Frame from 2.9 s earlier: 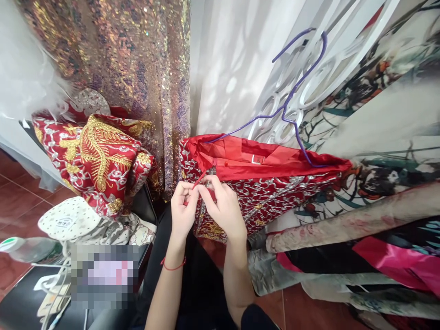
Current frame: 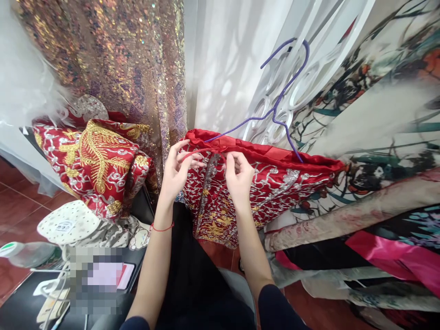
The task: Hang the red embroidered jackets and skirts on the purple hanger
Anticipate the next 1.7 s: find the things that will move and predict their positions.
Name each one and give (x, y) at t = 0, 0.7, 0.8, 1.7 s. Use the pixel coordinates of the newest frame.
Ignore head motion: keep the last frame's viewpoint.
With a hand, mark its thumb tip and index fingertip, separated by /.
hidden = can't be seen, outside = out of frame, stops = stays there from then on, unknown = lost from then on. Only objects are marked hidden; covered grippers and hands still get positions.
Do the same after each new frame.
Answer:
left hand: (193, 155)/(195, 141) (218, 171)/(214, 174) (221, 182)/(216, 180) (200, 151)/(200, 152)
right hand: (229, 155)/(224, 159) (223, 166)/(215, 161) (219, 171)/(209, 167) (230, 158)/(226, 158)

